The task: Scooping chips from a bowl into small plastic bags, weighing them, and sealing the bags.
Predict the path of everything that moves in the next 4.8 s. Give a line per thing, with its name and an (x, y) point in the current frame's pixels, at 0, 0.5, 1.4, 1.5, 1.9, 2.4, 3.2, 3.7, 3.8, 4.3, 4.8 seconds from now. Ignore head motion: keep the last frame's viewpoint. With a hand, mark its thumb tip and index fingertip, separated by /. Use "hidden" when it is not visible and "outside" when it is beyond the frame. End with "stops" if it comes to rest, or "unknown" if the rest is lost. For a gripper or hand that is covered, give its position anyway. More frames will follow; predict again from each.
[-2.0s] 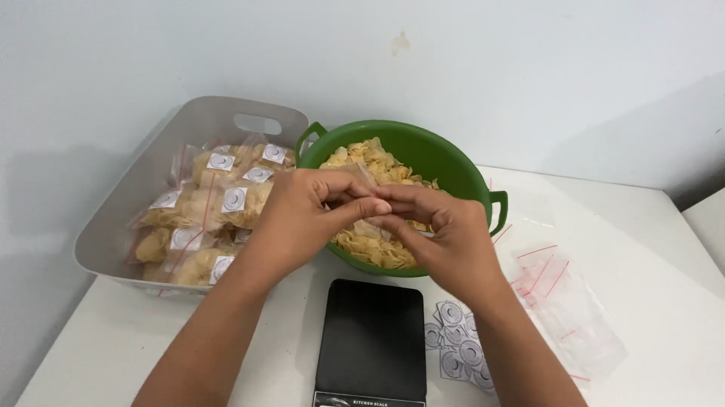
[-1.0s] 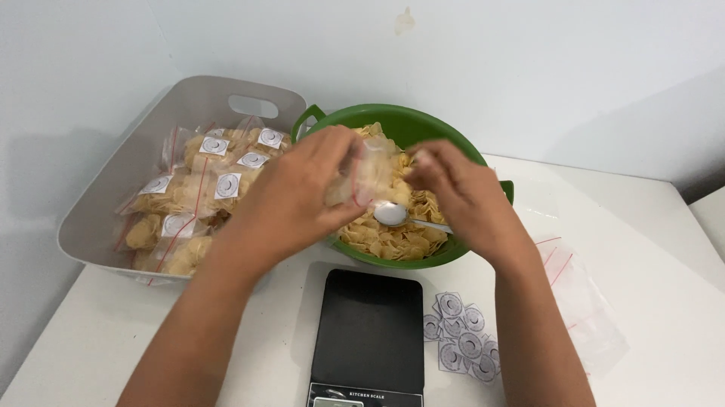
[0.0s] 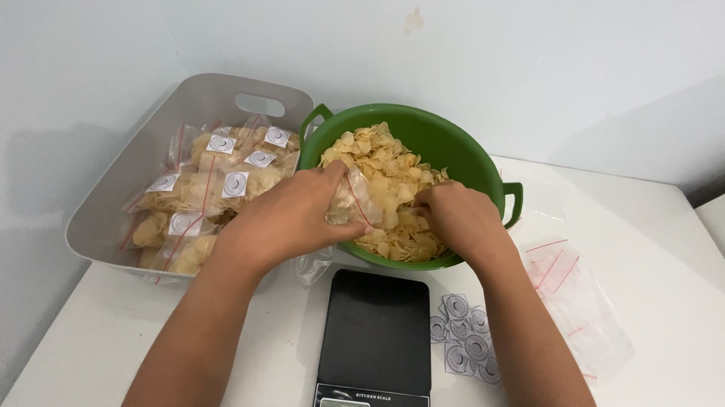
small clear zip bag with red seal: (343, 209) (348, 201) (364, 201) (364, 196) (356, 202) (355, 203) (362, 211) stops
metal spoon: (412, 209) (415, 193) (411, 173) (427, 163) (414, 201) (401, 204) (408, 176) (416, 162) (435, 160) (419, 196) (406, 196)
left hand: (367, 238)/(340, 188) (370, 221)/(340, 173) (382, 213)/(359, 172) (375, 211)/(349, 173) (376, 219)/(344, 182) (375, 217)/(344, 176) (390, 216)/(367, 160) (377, 207)/(357, 154) (378, 208)/(356, 155) (373, 212)/(353, 159) (377, 216)/(353, 157)
right hand: (426, 215)/(421, 215) (434, 197)/(428, 195) (445, 183)/(442, 179) (463, 172)/(462, 172) (439, 203)/(434, 204) (424, 207)/(420, 206) (430, 176)/(436, 179) (458, 166)/(454, 167) (469, 165)/(470, 169) (443, 195)/(442, 194) (428, 201)/(422, 200)

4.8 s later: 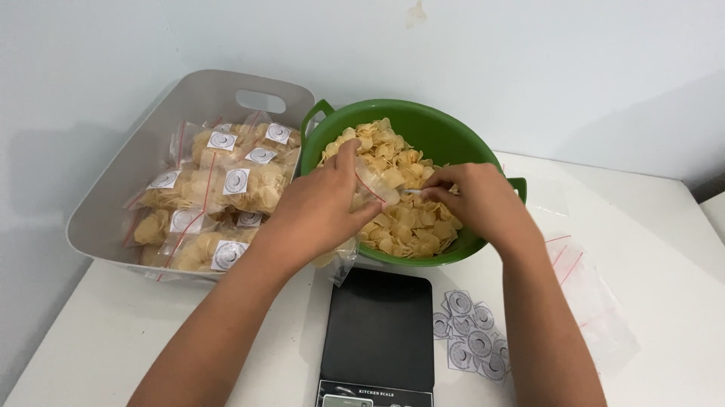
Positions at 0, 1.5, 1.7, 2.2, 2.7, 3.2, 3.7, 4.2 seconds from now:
metal spoon: (408, 191) (446, 169) (438, 172) (414, 203) (423, 188) (405, 194) (423, 200) (419, 217)
left hand: (379, 212)/(354, 152) (391, 197)/(365, 113) (392, 198)/(364, 122) (385, 198)/(365, 135) (391, 203)/(367, 138) (403, 215)/(377, 135) (391, 205)/(364, 130) (385, 206)/(364, 137)
right hand: (430, 197)/(424, 195) (474, 175)/(474, 182) (482, 194)/(460, 186) (429, 204)/(422, 203) (451, 193)/(446, 190) (428, 197)/(440, 207) (472, 207)/(454, 211) (433, 218)/(429, 219)

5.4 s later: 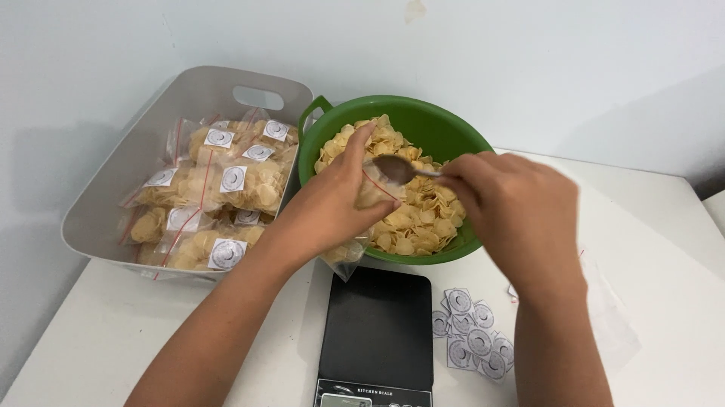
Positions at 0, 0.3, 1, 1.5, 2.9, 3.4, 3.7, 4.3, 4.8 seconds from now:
small clear zip bag with red seal: (367, 203) (361, 215) (365, 208) (361, 181) (409, 148) (411, 153) (397, 158) (383, 161) (379, 170)
metal spoon: (413, 172) (394, 186) (404, 166) (431, 188) (417, 211) stops
left hand: (398, 205)/(372, 120) (400, 199)/(377, 117) (401, 198)/(377, 111) (389, 168)/(345, 89) (406, 162)/(407, 164) (411, 159)/(417, 149) (405, 153)/(406, 154) (392, 148)/(399, 149) (406, 180)/(390, 175)
right hand: (443, 173)/(448, 182) (436, 178)/(434, 192) (458, 152)/(448, 174) (472, 190)/(457, 192) (422, 140)/(410, 127) (412, 137)/(411, 132) (404, 152)/(412, 136) (397, 154)/(414, 140) (400, 157)/(405, 146)

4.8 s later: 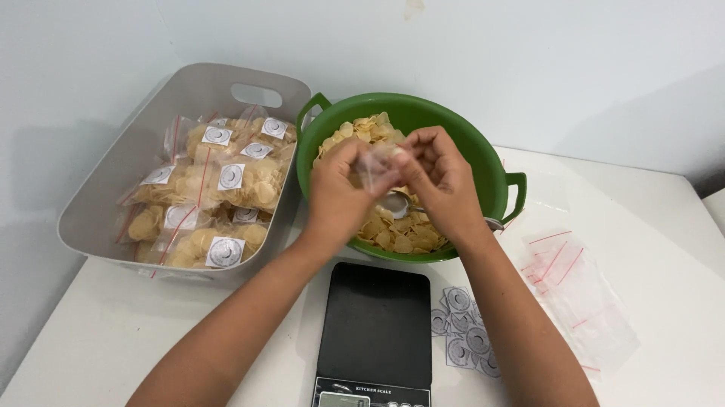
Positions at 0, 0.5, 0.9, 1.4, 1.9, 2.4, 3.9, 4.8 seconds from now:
small clear zip bag with red seal: (376, 168) (393, 175) (389, 172) (415, 209) (406, 184) (367, 149) (386, 177) (389, 179)
metal spoon: (415, 208) (415, 208) (415, 208) (415, 208) (415, 208) (409, 200) (446, 176) (433, 181)
left hand: (404, 179)/(388, 174) (403, 208)/(385, 116) (408, 197)/(377, 161) (432, 248)/(422, 155) (424, 210)/(409, 165) (387, 151)/(356, 126) (389, 201)/(381, 164) (397, 200)/(380, 172)
right hand: (398, 155)/(402, 144) (404, 156)/(418, 126) (402, 178)/(408, 144) (414, 178)/(412, 194) (421, 182)/(427, 127) (443, 205)/(432, 199) (487, 182)/(467, 182) (465, 188)/(449, 183)

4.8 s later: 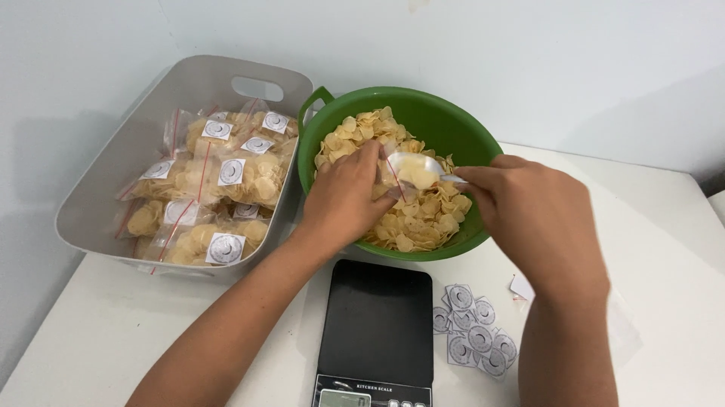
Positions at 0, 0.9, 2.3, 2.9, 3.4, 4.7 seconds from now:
small clear zip bag with red seal: (392, 173) (346, 132) (390, 126) (412, 141) (427, 159) (402, 159)
metal spoon: (437, 175) (425, 203) (431, 209) stops
left hand: (400, 195)/(383, 165) (381, 127)/(341, 113) (412, 149)/(395, 135) (412, 163)/(398, 143) (411, 171)/(405, 167) (409, 155)/(400, 159)
right hand: (470, 183)/(453, 178) (462, 207)/(450, 199) (407, 147)/(405, 133) (423, 132)/(414, 120) (407, 144)/(409, 136) (423, 126)/(412, 119)

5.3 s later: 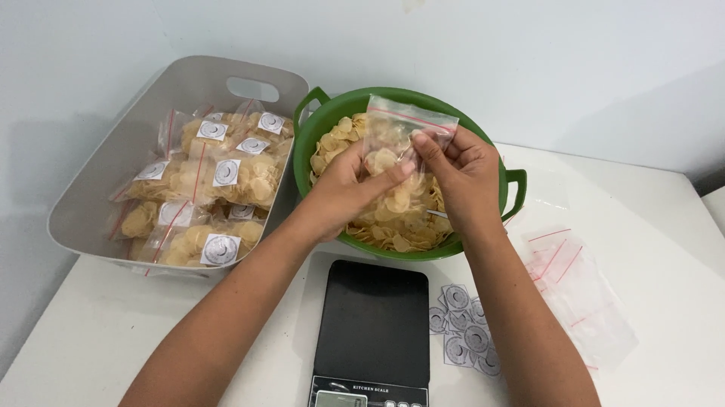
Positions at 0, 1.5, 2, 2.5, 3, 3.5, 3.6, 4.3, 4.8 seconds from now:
small clear zip bag with red seal: (402, 156) (394, 158) (383, 166) (376, 157) (385, 173) (374, 160) (370, 157) (381, 174) (363, 160)
metal spoon: (429, 211) (429, 211) (429, 211) (414, 202) (419, 187) (406, 195) (404, 195) (457, 165) (409, 190)
left hand: (418, 165)/(408, 161) (407, 205)/(389, 146) (424, 198)/(390, 134) (401, 168)/(389, 140) (395, 196)/(380, 140) (394, 177)/(360, 106) (395, 168)/(356, 104) (398, 202)/(375, 131) (391, 173)/(350, 105)
right hand: (417, 134)/(416, 135) (419, 133)/(420, 131) (374, 196)/(373, 173) (440, 214)/(434, 206) (454, 189)/(448, 193) (419, 204)/(409, 197) (419, 203)/(409, 194) (492, 177)/(468, 165) (435, 193)/(429, 194)

